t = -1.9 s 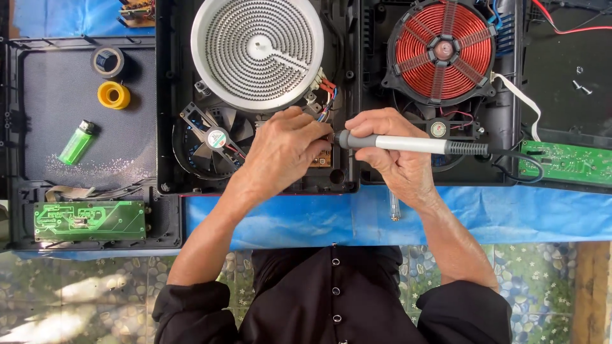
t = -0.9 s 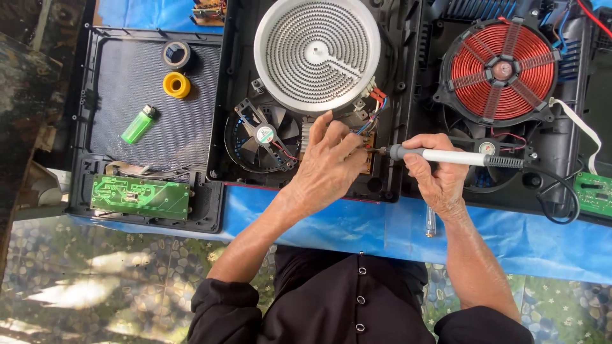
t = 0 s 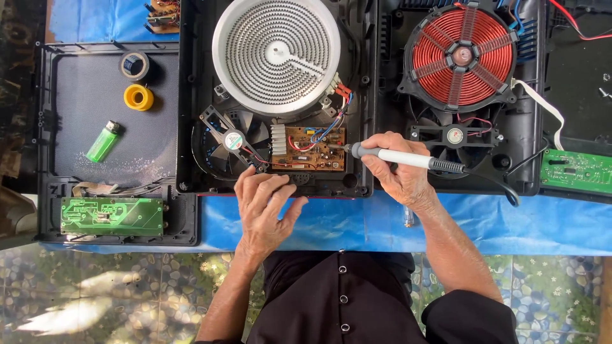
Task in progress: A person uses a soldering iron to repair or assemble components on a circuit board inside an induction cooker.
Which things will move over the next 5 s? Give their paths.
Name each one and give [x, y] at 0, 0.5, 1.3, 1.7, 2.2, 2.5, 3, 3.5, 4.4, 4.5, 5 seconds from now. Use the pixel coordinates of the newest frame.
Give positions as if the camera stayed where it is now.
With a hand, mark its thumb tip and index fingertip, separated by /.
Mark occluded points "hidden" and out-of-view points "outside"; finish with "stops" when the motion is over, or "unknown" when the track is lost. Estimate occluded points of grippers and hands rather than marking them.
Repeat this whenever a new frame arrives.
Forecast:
white and grey soldering iron: [401, 158] [404, 156] [397, 163] [402, 98] [396, 79] [405, 145] [401, 158] [377, 187] [373, 203] [374, 205] [376, 197]
right hand: [362, 153]/[363, 144] [366, 150]/[367, 141] [355, 150]/[361, 141] [359, 105]/[362, 112] [356, 95]/[360, 104] [353, 145]/[356, 139] [355, 152]/[357, 143] [342, 170]/[338, 164] [342, 183]/[337, 177] [344, 183]/[337, 175] [338, 183]/[332, 168]

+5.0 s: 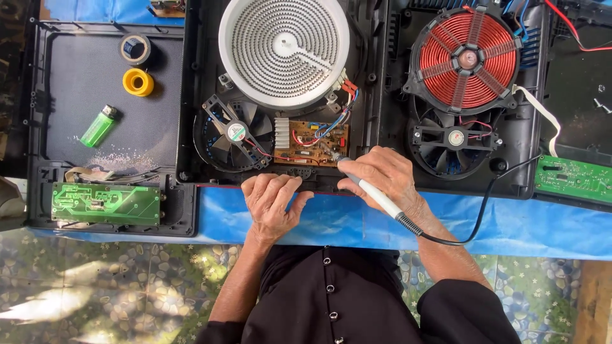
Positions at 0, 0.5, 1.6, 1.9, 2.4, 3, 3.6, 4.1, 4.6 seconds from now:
white and grey soldering iron: [377, 196] [371, 198] [373, 197] [390, 182] [396, 171] [394, 168] [395, 166] [395, 167] [391, 163]
right hand: [339, 180]/[335, 165] [341, 178]/[336, 168] [342, 173]/[339, 162] [348, 168]/[349, 154] [353, 162]/[356, 149] [352, 161]/[357, 149] [353, 160]/[357, 147] [353, 159]/[357, 146] [348, 158]/[352, 145]

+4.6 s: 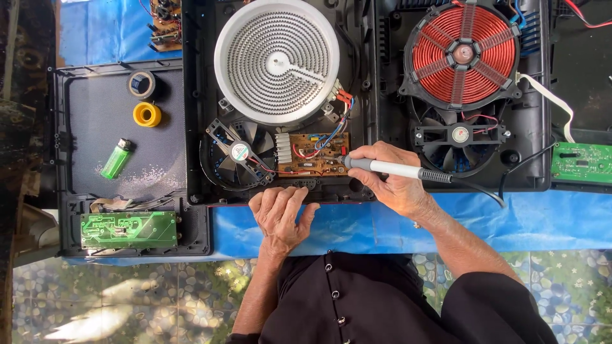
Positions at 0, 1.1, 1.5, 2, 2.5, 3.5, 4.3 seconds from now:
white and grey soldering iron: [391, 168] [377, 174] [377, 178] [378, 178] [376, 176] [379, 172] [380, 172]
right hand: [348, 168]/[351, 155] [335, 172]/[336, 159] [338, 174]/[339, 162] [337, 174]/[338, 163] [335, 174]/[335, 162] [338, 171]/[338, 158] [338, 168]/[340, 157]

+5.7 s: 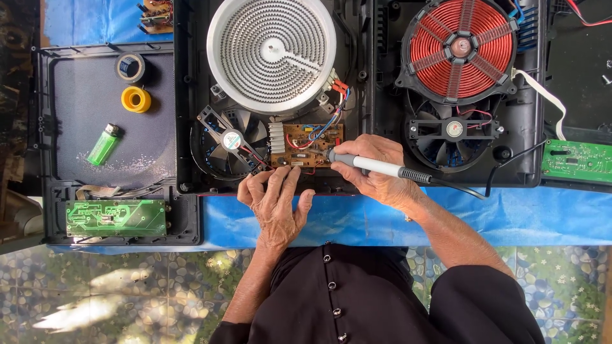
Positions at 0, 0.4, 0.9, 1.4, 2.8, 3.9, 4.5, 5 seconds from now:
white and grey soldering iron: [373, 165] [373, 164] [378, 170] [373, 168] [365, 181] [368, 176] stops
right hand: [329, 160]/[331, 149] [330, 159]/[332, 149] [331, 165]/[334, 155] [330, 163]/[334, 153] [331, 172]/[330, 160] stops

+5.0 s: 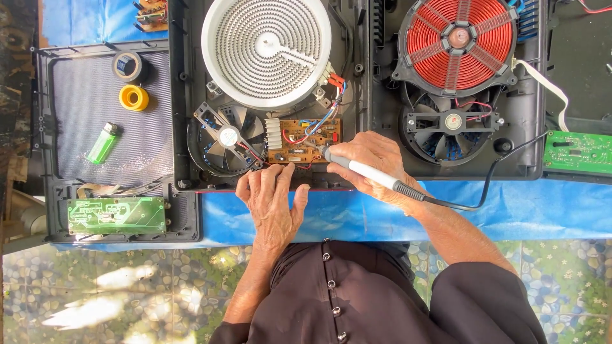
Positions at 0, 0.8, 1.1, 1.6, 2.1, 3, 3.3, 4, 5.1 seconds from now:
white and grey soldering iron: [369, 172] [386, 168] [388, 176] [378, 184] [374, 189] [382, 192] [379, 191] [379, 188] [373, 184]
right hand: [329, 165]/[328, 151] [342, 158]/[346, 150] [344, 159]/[344, 153] [337, 165]/[341, 160] [333, 170]/[334, 165] [345, 163]/[342, 163] [344, 162]/[341, 164] [345, 161]/[341, 161] [339, 158]/[336, 160]

